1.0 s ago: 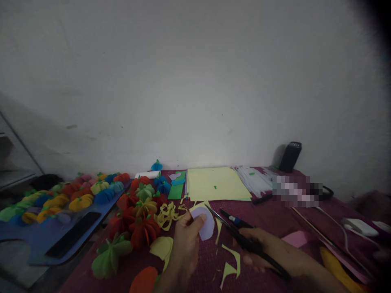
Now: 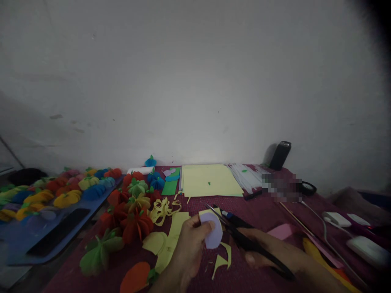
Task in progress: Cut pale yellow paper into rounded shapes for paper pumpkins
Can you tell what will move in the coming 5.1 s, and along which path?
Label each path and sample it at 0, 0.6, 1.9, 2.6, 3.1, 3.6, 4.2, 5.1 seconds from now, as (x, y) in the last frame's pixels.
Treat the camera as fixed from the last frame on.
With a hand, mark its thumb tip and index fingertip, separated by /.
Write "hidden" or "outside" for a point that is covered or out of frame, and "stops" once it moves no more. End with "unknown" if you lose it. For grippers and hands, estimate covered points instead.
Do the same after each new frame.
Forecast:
black-handled scissors: (243, 239) (244, 239) (263, 247) (266, 250) (266, 249) (265, 242) (228, 204) (225, 205)
lavender rounded paper template: (212, 230) (212, 231) (221, 244) (222, 251) (222, 252) (219, 246) (205, 221) (208, 219)
rounded pale yellow paper piece: (211, 221) (211, 221) (221, 234) (223, 242) (224, 243) hidden hidden hidden
left hand: (215, 223)/(217, 220) (216, 223)/(217, 221) (225, 239)/(226, 236) (225, 250)/(229, 244) (226, 251)/(230, 246) (224, 244)/(224, 240) (208, 216)/(208, 212) (208, 212)/(208, 212)
right hand: (248, 261)/(236, 248) (246, 260)/(238, 251) (271, 270)/(266, 262) (282, 279)/(266, 261) (281, 276)/(266, 261) (273, 263)/(262, 254) (220, 221)/(221, 205) (213, 219)/(218, 204)

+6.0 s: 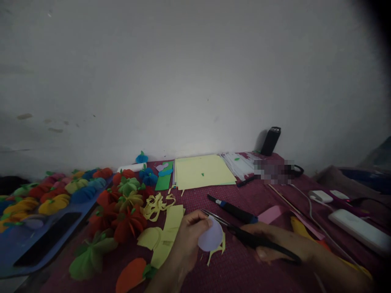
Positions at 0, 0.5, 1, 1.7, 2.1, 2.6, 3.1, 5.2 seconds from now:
black-handled scissors: (247, 237) (247, 237) (246, 236) (221, 227) (227, 238) (227, 238) hidden (248, 242)
lavender rounded paper template: (211, 234) (210, 234) (209, 235) (194, 209) (198, 210) (207, 211) (206, 213) (217, 236)
left hand: (212, 222)/(208, 227) (211, 221)/(208, 227) (211, 221)/(207, 227) (191, 202)/(190, 204) (195, 204)/(196, 205) (206, 210)/(205, 210) (204, 208)/(205, 208) (217, 224)/(217, 226)
right hand: (259, 256)/(240, 244) (257, 255)/(240, 245) (254, 256)/(245, 251) (230, 233)/(225, 227) (202, 217)/(201, 214) (211, 206)/(211, 211) (210, 208)/(211, 214) (268, 265)/(243, 245)

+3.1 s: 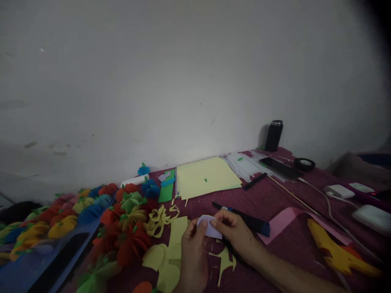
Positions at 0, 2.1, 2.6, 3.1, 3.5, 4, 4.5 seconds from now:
black-handled scissors: hidden (259, 260) (259, 255) (259, 250) (260, 247) (241, 249) (229, 244)
lavender rounded paper template: (209, 226) (223, 254) (223, 255) (224, 257) (222, 252) (216, 243) (205, 226)
left hand: (206, 221)/(208, 221) (221, 239)/(221, 241) (221, 240)/(221, 244) (222, 241)/(223, 243) (219, 236)/(219, 240) (212, 228)/(213, 231) (202, 221)/(202, 220)
right hand: (212, 221)/(215, 227) (284, 289)/(254, 261) unknown

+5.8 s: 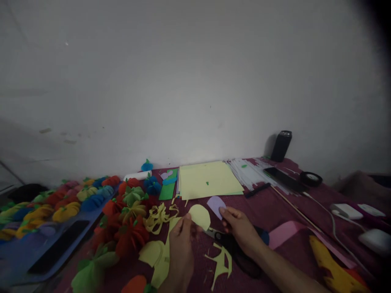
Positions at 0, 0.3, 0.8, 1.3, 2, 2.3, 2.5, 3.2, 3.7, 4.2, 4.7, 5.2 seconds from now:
lavender rounded paper template: (217, 208) (218, 208) (210, 224) (205, 237) (205, 231) (206, 231) (210, 226) (207, 236) (206, 242) stops
rounded pale yellow paper piece: (199, 218) (206, 225) (152, 234) (153, 256) (154, 253) stops
folded pale yellow paper rectangle: (175, 225) (175, 225) (175, 225) (175, 225) (181, 229) (180, 230) (171, 211) (207, 233) (206, 238) stops
left hand: (192, 219)/(196, 223) (205, 225)/(204, 226) (154, 232)/(153, 221) (146, 249)/(147, 242) (186, 238)/(182, 233) (176, 231)/(176, 238) (170, 221)/(170, 222) (201, 236)/(203, 246) (200, 238)/(202, 254) stops
right hand: (220, 211)/(221, 221) (217, 216)/(217, 219) (212, 225)/(212, 227) (208, 235)/(211, 241) (209, 233)/(211, 235) (209, 231)/(210, 236) (212, 225)/(212, 230) (209, 235)/(212, 238) (208, 239)/(210, 242) (208, 240)/(212, 244) (208, 240)/(212, 244) (208, 240)/(210, 232)

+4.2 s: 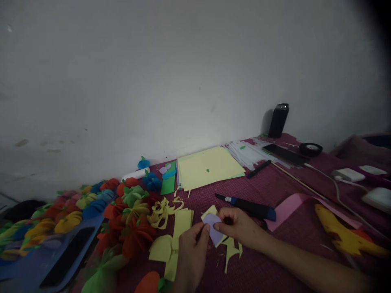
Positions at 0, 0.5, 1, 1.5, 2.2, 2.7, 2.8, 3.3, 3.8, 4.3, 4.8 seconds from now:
folded pale yellow paper rectangle: (213, 225) (213, 226) (213, 227) (217, 221) (217, 222) (216, 223) (216, 225) (216, 229) (217, 233) (210, 228) (211, 228)
left hand: (209, 225)/(213, 236) (209, 225)/(213, 238) (208, 225)/(212, 239) (211, 227)/(215, 236) (213, 227)/(216, 238) (208, 225)/(211, 239) (206, 222)/(211, 237) (204, 221)/(208, 237) (208, 225)/(210, 234) (200, 220)/(204, 230) (202, 219)/(206, 228)
right hand: (216, 225)/(219, 228) (215, 225)/(219, 229) (215, 225)/(217, 217) (217, 219)/(216, 211) (216, 221)/(215, 215) (217, 221)/(214, 223) (217, 222)/(214, 225) (216, 226)/(212, 230) (216, 231)/(213, 234) (217, 231)/(225, 244) (217, 236)/(227, 244)

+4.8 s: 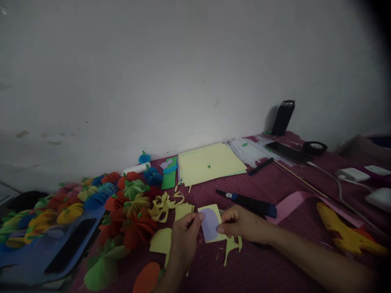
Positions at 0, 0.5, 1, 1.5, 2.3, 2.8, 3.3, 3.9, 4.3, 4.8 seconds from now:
lavender rounded paper template: (210, 224) (210, 223) (213, 221) (213, 221) (211, 213) (212, 220) (212, 223) (210, 221) (210, 227) (199, 216)
folded pale yellow paper rectangle: (211, 223) (211, 223) (215, 220) (214, 219) (212, 211) (212, 218) (212, 220) (211, 219) (210, 224) (197, 213)
left hand: (203, 214)/(206, 222) (203, 214)/(207, 224) (213, 222)/(215, 231) (215, 224)/(216, 235) (209, 218)/(213, 225) (207, 217)/(211, 227) (208, 219)/(213, 229) (199, 210)/(209, 213) (214, 226)/(218, 224) (199, 212)/(200, 211)
right hand: (218, 230)/(228, 238) (217, 228)/(220, 234) (220, 222)/(220, 227) (219, 222)/(220, 229) (219, 211)/(222, 221) (219, 218)/(225, 227) (218, 223)/(223, 231) (218, 225)/(220, 233) (218, 232)/(222, 240) (224, 229)/(224, 230)

